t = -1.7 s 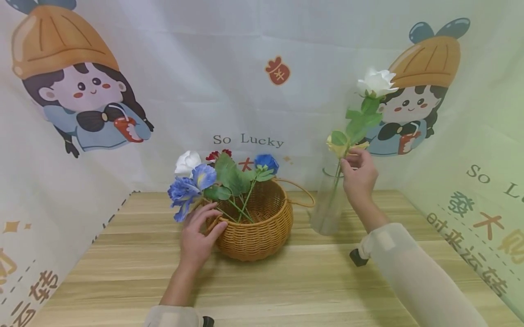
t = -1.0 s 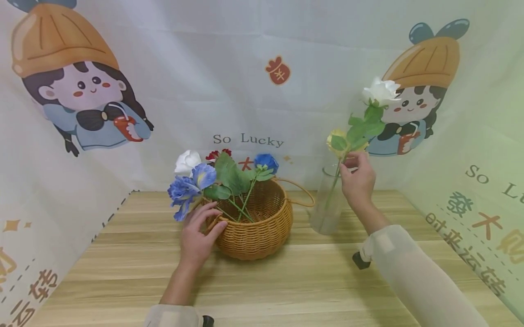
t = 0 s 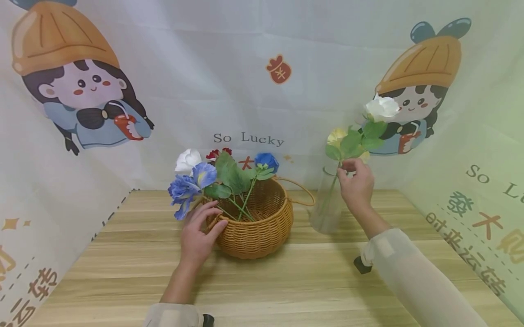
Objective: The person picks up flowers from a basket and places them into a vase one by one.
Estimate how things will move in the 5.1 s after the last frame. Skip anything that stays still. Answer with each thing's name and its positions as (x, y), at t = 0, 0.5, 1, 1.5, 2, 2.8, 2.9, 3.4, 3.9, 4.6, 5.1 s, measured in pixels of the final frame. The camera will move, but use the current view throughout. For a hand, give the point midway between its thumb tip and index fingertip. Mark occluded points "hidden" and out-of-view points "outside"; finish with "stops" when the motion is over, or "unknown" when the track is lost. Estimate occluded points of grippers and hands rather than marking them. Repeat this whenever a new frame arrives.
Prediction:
white rose with leafy stem: (366, 136) (364, 152) (366, 156) stops
white rose with drooping petals: (205, 178) (205, 178) (205, 178) (205, 178) (205, 178) (205, 178) (205, 178) (205, 178) (205, 178) (209, 177) (218, 173)
right hand: (329, 166) (332, 168) (331, 175) (318, 179) (295, 177) (254, 171) (248, 172) (236, 187) (232, 199) (234, 203) (239, 199)

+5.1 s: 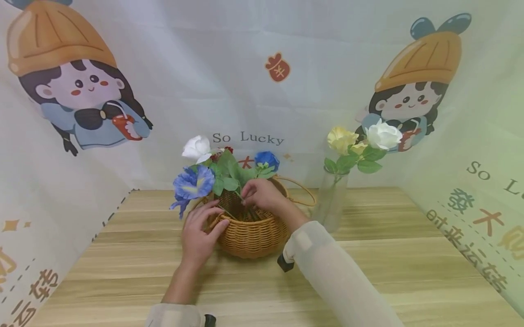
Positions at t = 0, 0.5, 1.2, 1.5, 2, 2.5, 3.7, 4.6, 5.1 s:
white rose with drooping petals: (218, 173) (219, 171) (234, 150) (248, 134) (268, 108) (288, 101) (318, 90) (328, 115) (336, 121)
right hand: (239, 198) (239, 196) (244, 180) (254, 168) (269, 149) (288, 139) (312, 127) (321, 148) (324, 154)

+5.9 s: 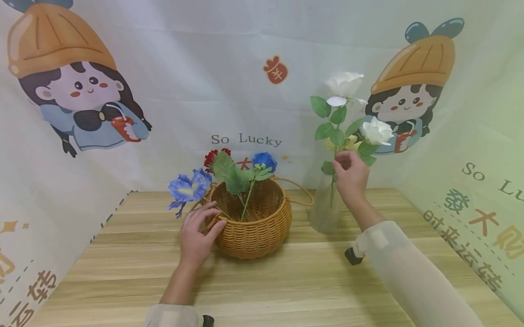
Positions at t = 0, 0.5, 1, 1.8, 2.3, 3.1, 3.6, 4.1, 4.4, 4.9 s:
white rose with drooping petals: (337, 126) (323, 139) (323, 145) stops
blue rose with leafy stem: (258, 174) (258, 174) (258, 174) (258, 174) (258, 174) (258, 174) (258, 173) (259, 175) (258, 175) (270, 169)
right hand: (324, 159) (323, 161) (322, 163) (304, 170) (276, 171) (247, 178) (245, 187) (241, 190) (240, 187) (243, 181)

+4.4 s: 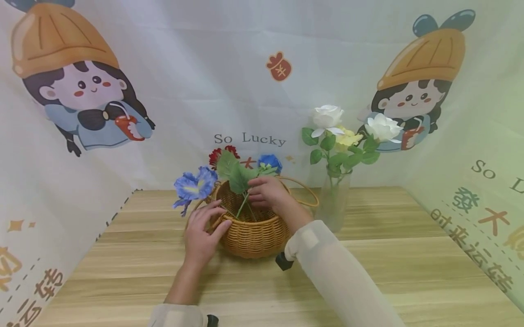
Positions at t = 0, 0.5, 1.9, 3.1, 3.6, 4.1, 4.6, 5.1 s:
blue rose with leafy stem: (262, 174) (274, 168) (272, 155) (263, 151) (278, 143) (298, 139) (330, 127) (344, 111)
right hand: (243, 186) (247, 180) (256, 171) (251, 171) (262, 165) (279, 160) (302, 148) (318, 137)

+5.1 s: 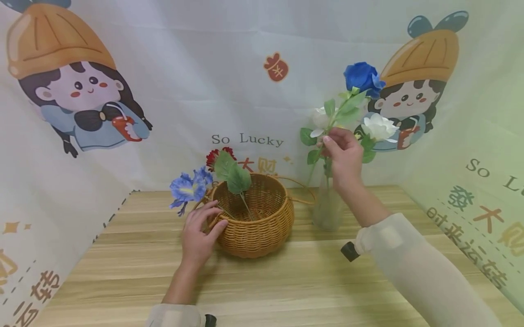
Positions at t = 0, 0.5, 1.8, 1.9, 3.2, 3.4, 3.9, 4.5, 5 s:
blue rose with leafy stem: (341, 111) (370, 102) (386, 128) (384, 131) (381, 145) (380, 143) (377, 144) (376, 141) (372, 146)
right hand: (315, 137) (338, 128) (349, 145) (347, 148) (345, 159) (344, 159) (340, 161) (341, 158) (338, 164)

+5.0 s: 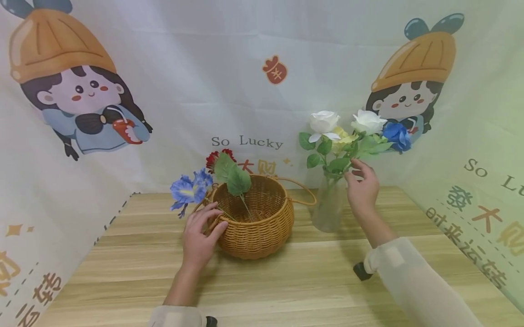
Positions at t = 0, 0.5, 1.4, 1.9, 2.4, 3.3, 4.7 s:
right hand: (337, 166) (334, 173) (311, 178) (291, 173) (260, 170) (241, 183) (236, 199)

